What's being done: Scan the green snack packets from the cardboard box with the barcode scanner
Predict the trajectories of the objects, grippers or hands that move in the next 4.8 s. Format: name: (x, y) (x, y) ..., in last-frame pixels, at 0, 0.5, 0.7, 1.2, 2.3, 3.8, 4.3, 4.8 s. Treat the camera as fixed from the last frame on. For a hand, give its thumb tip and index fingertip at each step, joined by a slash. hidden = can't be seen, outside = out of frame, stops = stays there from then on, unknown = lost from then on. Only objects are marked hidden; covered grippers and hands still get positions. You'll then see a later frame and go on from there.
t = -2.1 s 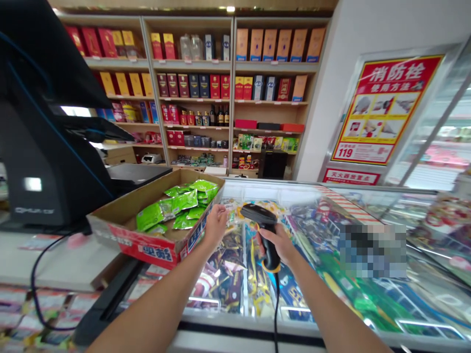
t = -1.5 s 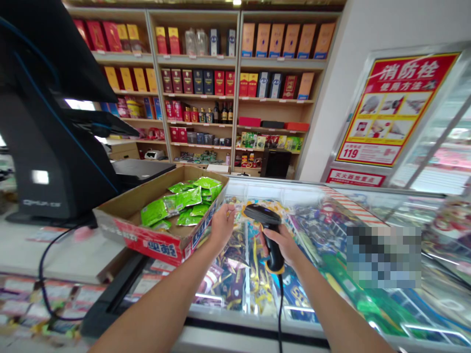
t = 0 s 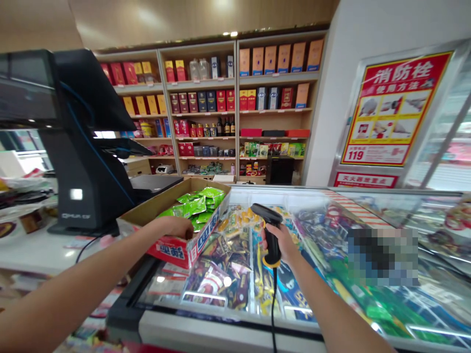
black and yellow barcode scanner: (271, 231) (271, 230) (270, 230) (268, 236) (261, 247) (275, 226) stops
small yellow snack in clear wrapper: hidden hidden (201, 208) (224, 216) (223, 219) hidden hidden hidden
left hand: (186, 239)/(189, 235) (190, 223)/(187, 222) (205, 201)/(200, 203) (231, 206)/(231, 212) (226, 207)/(224, 214) unknown
right hand: (265, 224)/(262, 225) (265, 223)/(264, 224) (265, 224)/(263, 226) (263, 229)/(258, 232) (252, 242)/(252, 246) (271, 219)/(268, 222) stops

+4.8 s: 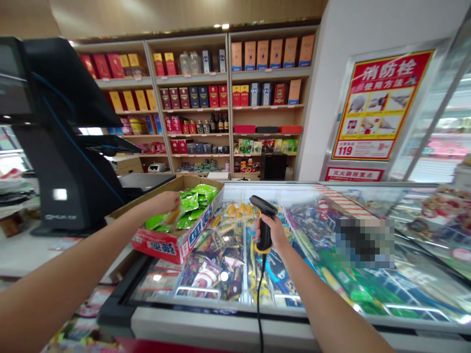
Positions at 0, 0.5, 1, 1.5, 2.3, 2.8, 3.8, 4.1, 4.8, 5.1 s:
black and yellow barcode scanner: (265, 222) (264, 224) (257, 232) (253, 240) (263, 226) (277, 214) (270, 218) (269, 219) stops
small yellow snack in clear wrapper: hidden (227, 208) (221, 212) (217, 213) (224, 210) (251, 198) (242, 208) stops
right hand: (260, 214)/(259, 217) (259, 216)/(257, 219) (251, 226)/(248, 229) (244, 234)/(244, 239) (256, 219)/(255, 223) (275, 206)/(274, 211) (266, 212)/(266, 213) (265, 212)/(264, 215) (262, 214)/(261, 216) (261, 214)/(261, 217)

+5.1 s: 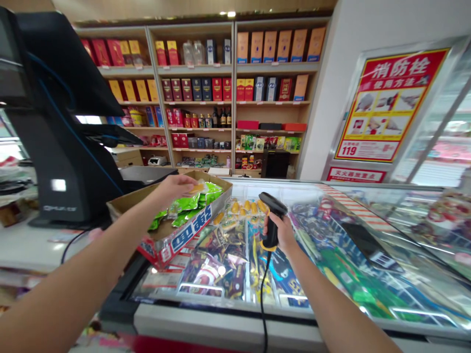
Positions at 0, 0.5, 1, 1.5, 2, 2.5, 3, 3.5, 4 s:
black and yellow barcode scanner: (272, 219) (269, 222) (266, 226) (265, 226) (272, 219) (274, 218) (284, 233) (277, 241) (263, 228)
small yellow snack in clear wrapper: (196, 187) (231, 210) (232, 209) (234, 208) (231, 213) (247, 219) hidden hidden hidden
green snack packet: hidden hidden hidden hidden hidden hidden hidden (216, 181) (230, 213)
left hand: (197, 189)/(197, 186) (235, 207)/(228, 207) (233, 209)/(226, 207) (234, 210)/(226, 208) (234, 208)/(227, 211) (247, 227)/(246, 231) (226, 196)/(222, 194) (213, 183)/(206, 183) (222, 211)/(216, 214)
right hand: (268, 212)/(267, 215) (264, 217)/(261, 218) (261, 217)/(257, 222) (261, 218)/(257, 223) (270, 211)/(266, 214) (271, 212)/(270, 215) (279, 222)/(277, 226) (271, 231)/(270, 235) (256, 226)/(258, 230)

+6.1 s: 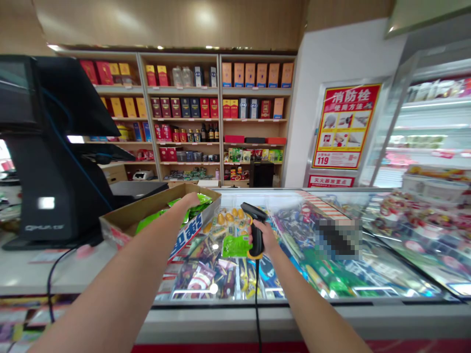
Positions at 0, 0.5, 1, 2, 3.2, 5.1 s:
black and yellow barcode scanner: (256, 227) (257, 232) (251, 229) (263, 233) (254, 224) (240, 234)
green snack packet: hidden hidden (218, 218) (229, 225) (234, 239) (234, 239)
green snack packet: hidden hidden hidden hidden (207, 199) (215, 212)
right hand: (253, 221)/(250, 224) (252, 226)/(252, 230) (244, 223)/(243, 226) (256, 225)/(255, 229) (249, 218)/(246, 220) (235, 228)/(234, 233)

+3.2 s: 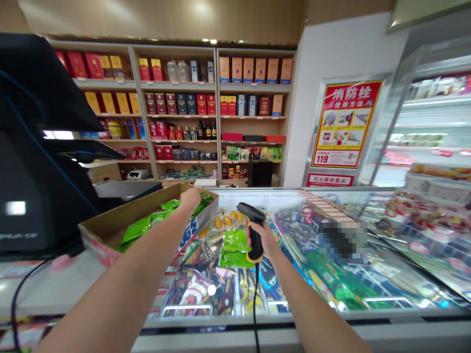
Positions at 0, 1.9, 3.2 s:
black and yellow barcode scanner: (255, 229) (240, 242) (250, 222)
green snack packet: (203, 201) (211, 216) (232, 239)
left hand: (201, 189)/(200, 194) (217, 213)/(220, 218) (194, 217)/(196, 210)
right hand: (250, 222)/(247, 224) (234, 235)/(233, 240) (246, 213)/(245, 217)

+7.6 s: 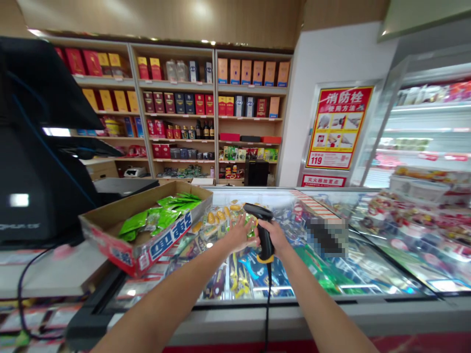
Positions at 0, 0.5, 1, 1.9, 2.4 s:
black and yellow barcode scanner: (263, 229) (235, 229) stops
green snack packet: (250, 226) (257, 217) stops
green snack packet: hidden hidden (190, 202) (203, 213) (203, 213)
right hand: (256, 220)/(256, 226) (231, 221)/(230, 224) (233, 223)/(232, 226) (230, 225)/(230, 227) (229, 225)/(229, 230)

